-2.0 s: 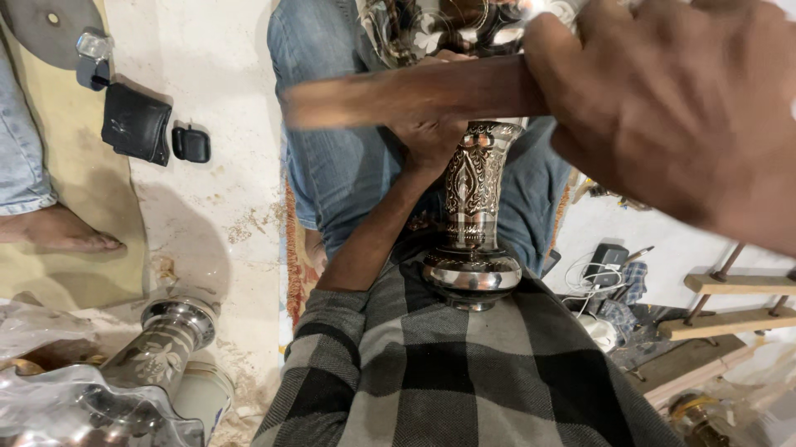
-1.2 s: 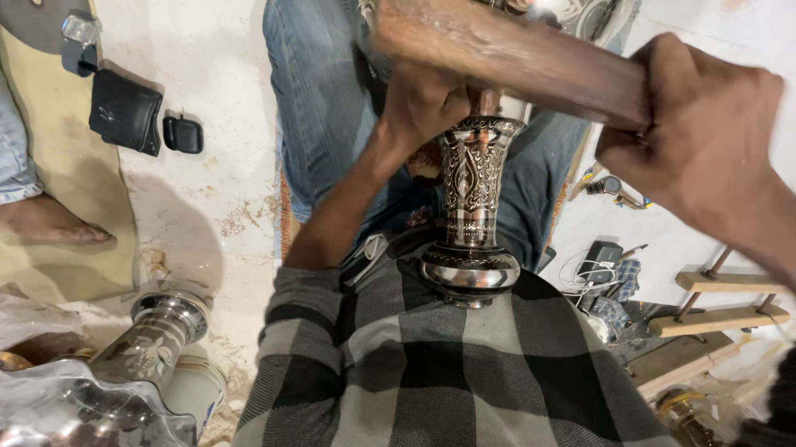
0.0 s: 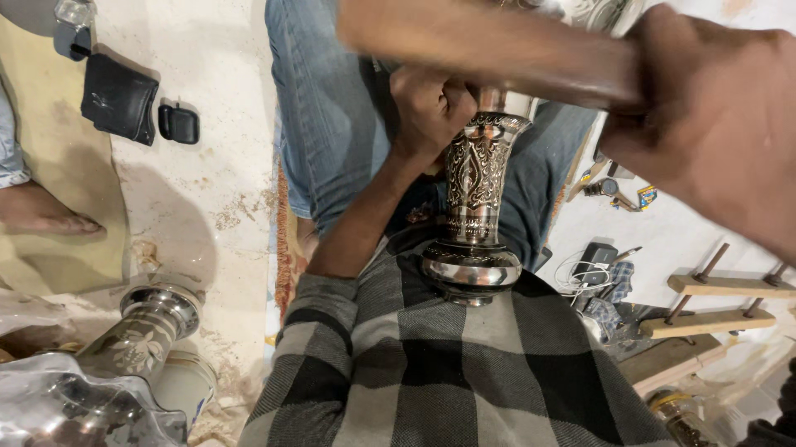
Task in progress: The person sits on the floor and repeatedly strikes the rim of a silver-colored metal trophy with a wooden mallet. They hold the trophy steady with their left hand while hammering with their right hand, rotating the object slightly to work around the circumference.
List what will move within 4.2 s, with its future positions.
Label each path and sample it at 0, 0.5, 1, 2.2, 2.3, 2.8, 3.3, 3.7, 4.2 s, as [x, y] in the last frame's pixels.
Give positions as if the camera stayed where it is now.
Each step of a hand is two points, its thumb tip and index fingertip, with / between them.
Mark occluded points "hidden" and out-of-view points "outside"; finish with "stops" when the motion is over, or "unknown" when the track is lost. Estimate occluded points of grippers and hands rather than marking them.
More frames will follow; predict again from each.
wooden mallet stick: [529, 52] [468, 71] [450, 68] [591, 61] [548, 79] [524, 66] [631, 44] [587, 115] [558, 26]
engraved silver trophy: [485, 117] [490, 117] [490, 117] [490, 115] [487, 116] [488, 114] [501, 107] stops
small metal chisel: hidden hidden hidden hidden hidden hidden [435, 9] [496, 13] hidden
left hand: [456, 76]/[460, 73] [464, 81]/[464, 83] [460, 74]/[460, 87] [484, 62]/[497, 55] [464, 62]/[492, 50] [457, 94]/[465, 71] [454, 31]/outside [503, 29]/outside [483, 30]/[492, 6]
right hand: [618, 116]/[653, 68] [571, 82]/[598, 41] [564, 99]/[590, 68] [618, 133]/[645, 124] [613, 136]/[635, 118] [598, 128]/[624, 99] [574, 125]/[602, 120] [526, 168]/[532, 165] [590, 120]/[614, 59]

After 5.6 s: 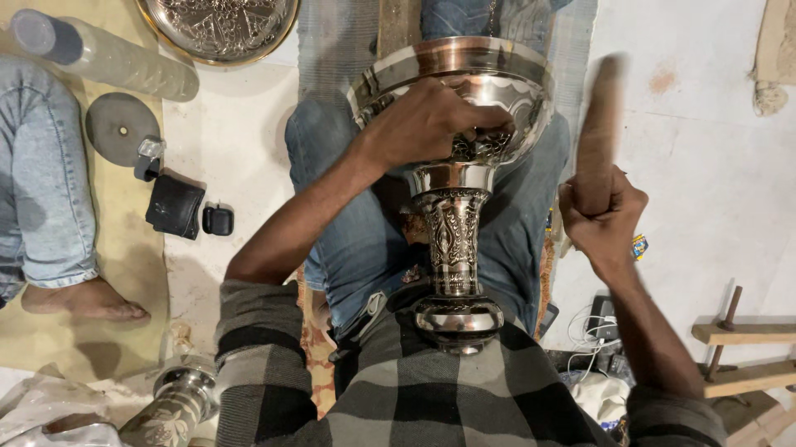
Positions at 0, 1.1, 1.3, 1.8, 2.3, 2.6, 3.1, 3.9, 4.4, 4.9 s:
wooden mallet stick: [599, 143] [434, 117] [438, 120] [488, 74] [593, 191] [544, 175] [510, 101] [557, 144] [569, 183] [577, 219]
left hand: [476, 136]/[495, 124] [427, 140]/[423, 133] [427, 138]/[425, 127] [442, 119]/[454, 98] [457, 123]/[501, 130] [466, 125]/[499, 133] [450, 133]/[459, 112] [454, 120]/[490, 101] [467, 141]/[508, 143] [470, 145]/[502, 164]
right hand: [565, 193]/[581, 193] [516, 136]/[506, 100] [511, 122]/[516, 99] [541, 141]/[551, 124] [532, 225]/[544, 221] [545, 213]/[559, 207] [566, 159]/[577, 130] [489, 201]/[516, 188] [515, 217]/[528, 215] [509, 207]/[514, 212]

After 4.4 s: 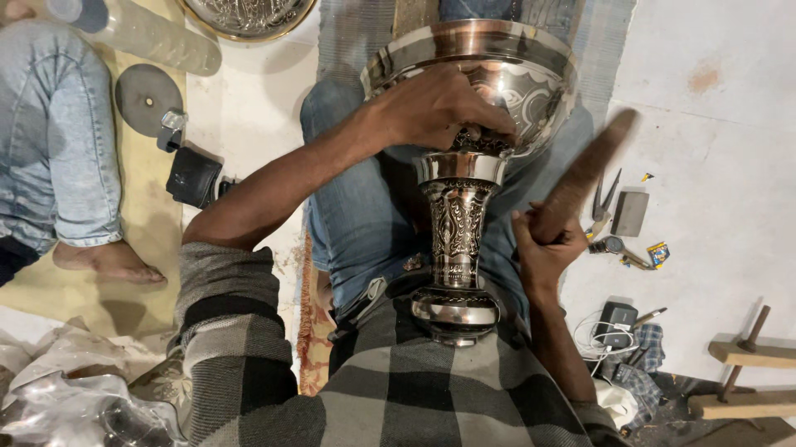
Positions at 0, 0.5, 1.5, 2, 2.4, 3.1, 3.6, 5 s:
wooden mallet stick: [582, 180] [587, 220] [577, 181] [509, 122] [550, 111] [559, 161] [538, 189] [534, 194]
left hand: [476, 128]/[517, 132] [479, 133]/[510, 155] [462, 128]/[497, 140] [435, 123]/[460, 114] [440, 119]/[473, 104] [463, 154]/[500, 140] [459, 94]/[492, 86] [460, 122]/[502, 142]
right hand: [521, 212]/[535, 211] [517, 202]/[521, 207] [526, 192]/[535, 206] [566, 182]/[577, 160] [523, 180]/[537, 176] [531, 202]/[546, 196] [496, 222]/[511, 216] [503, 226]/[519, 231]

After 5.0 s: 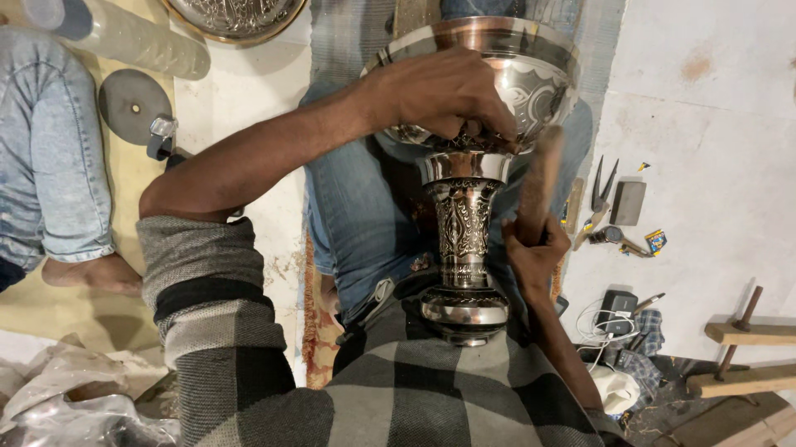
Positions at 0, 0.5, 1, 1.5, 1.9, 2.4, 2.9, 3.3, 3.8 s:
wooden mallet stick: [539, 189] [556, 176] [597, 130] [553, 184] [532, 204] [600, 187] [553, 165] [552, 147] [537, 143]
small metal chisel: hidden hidden [311, 156] [443, 145] hidden hidden hidden hidden hidden
left hand: [469, 122]/[514, 141] [481, 122]/[500, 126] [328, 150]/[316, 140] [447, 150]/[453, 146] [484, 127]/[523, 116] [487, 141]/[526, 138] [468, 151]/[494, 131] [466, 142]/[473, 127] [468, 153]/[476, 141]
right hand: [508, 221]/[524, 226] [539, 208]/[551, 194] [536, 189]/[549, 183] [511, 232]/[523, 215] [513, 248]/[541, 223] [569, 239]/[613, 207] [603, 235]/[600, 178] [601, 212]/[608, 155] [596, 172]/[592, 141]

